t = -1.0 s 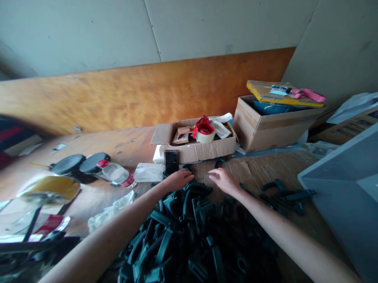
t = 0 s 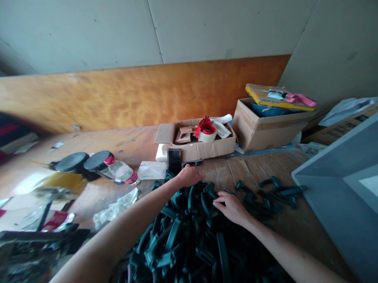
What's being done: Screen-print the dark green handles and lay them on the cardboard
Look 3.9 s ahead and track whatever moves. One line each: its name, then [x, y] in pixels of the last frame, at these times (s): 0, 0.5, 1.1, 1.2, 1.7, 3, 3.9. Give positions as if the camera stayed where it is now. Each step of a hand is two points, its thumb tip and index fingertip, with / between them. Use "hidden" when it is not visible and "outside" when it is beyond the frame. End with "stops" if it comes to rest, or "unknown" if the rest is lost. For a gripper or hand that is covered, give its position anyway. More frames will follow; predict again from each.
dark green handle: hidden [191, 164] [193, 164] [195, 164] [209, 174] hidden hidden
pile of dark green handles: [192, 234] [188, 208] [188, 208] [188, 208] [188, 208] [209, 272] outside
left hand: [207, 177]/[200, 183] [176, 165]/[170, 161] [181, 161]/[170, 148] [181, 161]/[170, 148] [181, 161]/[171, 148] [217, 205]/[218, 202] outside
right hand: [215, 203]/[214, 207] [198, 168]/[196, 163] [198, 169]/[197, 169] [198, 169]/[199, 171] [214, 178]/[216, 180] [233, 204]/[236, 198] outside

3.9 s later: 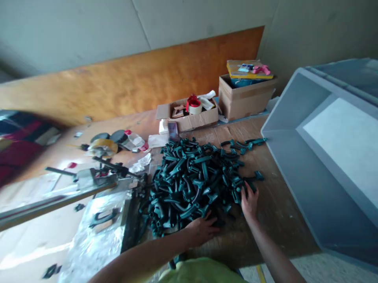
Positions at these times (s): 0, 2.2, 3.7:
screen-printing frame with green mesh: [56, 203] [56, 240] [93, 244]
small ink-covered squeegee: hidden [91, 184] [88, 231]
pile of dark green handles: [198, 182] outside outside
left hand: [212, 239]/[217, 239] outside [25, 271]/[51, 252]
right hand: [240, 189]/[241, 182] [109, 202]/[113, 196] [78, 239]/[79, 240]

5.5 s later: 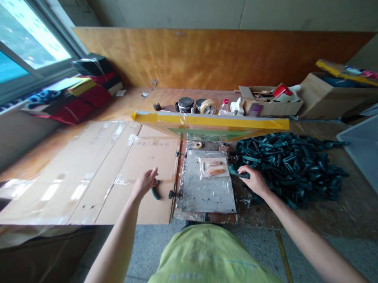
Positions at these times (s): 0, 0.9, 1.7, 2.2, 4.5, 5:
screen-printing frame with green mesh: [210, 128] [204, 170] [201, 182] [202, 182] [203, 175] [202, 182]
small ink-covered squeegee: hidden [211, 135] [213, 168] [210, 162] [211, 137] [211, 158]
dark green handle: [240, 173] hidden hidden hidden hidden [145, 190]
left hand: [159, 162]/[161, 169] [162, 155]/[171, 157] [178, 178]/[175, 172] [178, 177]/[175, 172] [164, 157]/[174, 159] [179, 177]/[176, 171]
right hand: [239, 177]/[237, 176] [226, 154]/[224, 153] [218, 168]/[213, 170] [212, 163]/[208, 161] [232, 153]/[228, 148] [213, 157]/[210, 158]

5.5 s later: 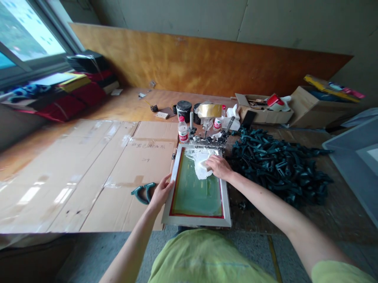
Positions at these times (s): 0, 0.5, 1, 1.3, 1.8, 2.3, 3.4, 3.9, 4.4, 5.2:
screen-printing frame with green mesh: [198, 186] [198, 186] [199, 131] [199, 131] [199, 131] [199, 131] [199, 131] [199, 131] [204, 177] [197, 186]
small ink-covered squeegee: [206, 165] [207, 144] hidden hidden hidden hidden hidden hidden [208, 140] [211, 166]
dark green handle: hidden hidden [208, 170] [209, 184] [215, 195] [213, 193] [128, 202] hidden hidden [130, 200]
dark green handle: hidden hidden hidden hidden hidden hidden [221, 168] [206, 171] hidden hidden
left hand: [175, 181]/[172, 176] [167, 170]/[170, 167] [170, 149]/[176, 149] [202, 191]/[205, 194] [202, 199]/[207, 206] [207, 206]/[211, 214] [134, 200]/[136, 206] [142, 163]/[147, 165] [157, 160]/[168, 163] [173, 183]/[171, 178]
right hand: [213, 166]/[208, 167] [212, 144]/[210, 132] [212, 172]/[212, 168] [209, 176]/[207, 178] [212, 186]/[213, 186] [217, 194]/[216, 191] [229, 166]/[232, 167] [209, 171]/[210, 163] [227, 157]/[227, 154] [214, 169]/[211, 171]

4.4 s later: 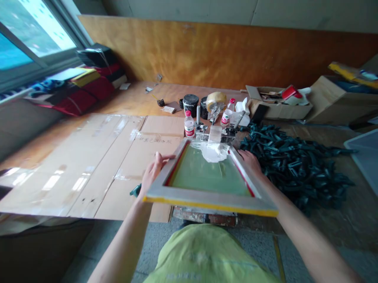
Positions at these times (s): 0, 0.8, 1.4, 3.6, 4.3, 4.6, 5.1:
screen-printing frame with green mesh: [210, 175] [203, 183] [203, 183] [208, 172] [203, 182] stops
small ink-covered squeegee: [215, 135] [218, 163] [214, 140] [217, 136] [216, 169] [210, 167] [216, 140]
left hand: [162, 155]/[174, 158] [179, 178]/[177, 173] [172, 170]/[175, 166] [164, 154]/[174, 156] [179, 180]/[174, 173] [178, 180]/[175, 173] [171, 170]/[174, 166]
right hand: [235, 155]/[234, 151] [220, 166]/[218, 168] [217, 140]/[216, 127] unknown

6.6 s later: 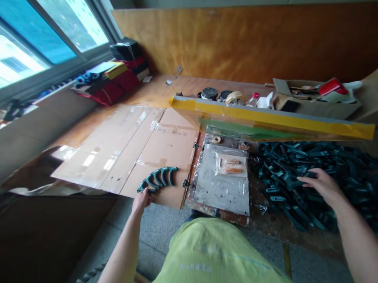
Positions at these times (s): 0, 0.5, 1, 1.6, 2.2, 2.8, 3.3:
screen-printing frame with green mesh: [263, 126] [263, 126] [231, 166] [217, 179] [217, 180] [242, 123] [248, 123]
small ink-covered squeegee: hidden hidden [236, 131] [228, 162] [228, 163] hidden hidden
dark green handle: hidden [228, 164] hidden hidden hidden [229, 164] [205, 180]
left hand: [148, 188]/[151, 195] [171, 145]/[174, 149] [184, 144]/[193, 149] [193, 172]/[191, 166] [193, 171]/[191, 166] [183, 119]/[195, 126] [206, 180]/[211, 184]
right hand: [296, 176]/[299, 169] [233, 166]/[228, 164] [256, 152]/[252, 144] [235, 165]/[230, 165] [231, 164]/[227, 161] [249, 154]/[249, 150] [217, 186]/[212, 183]

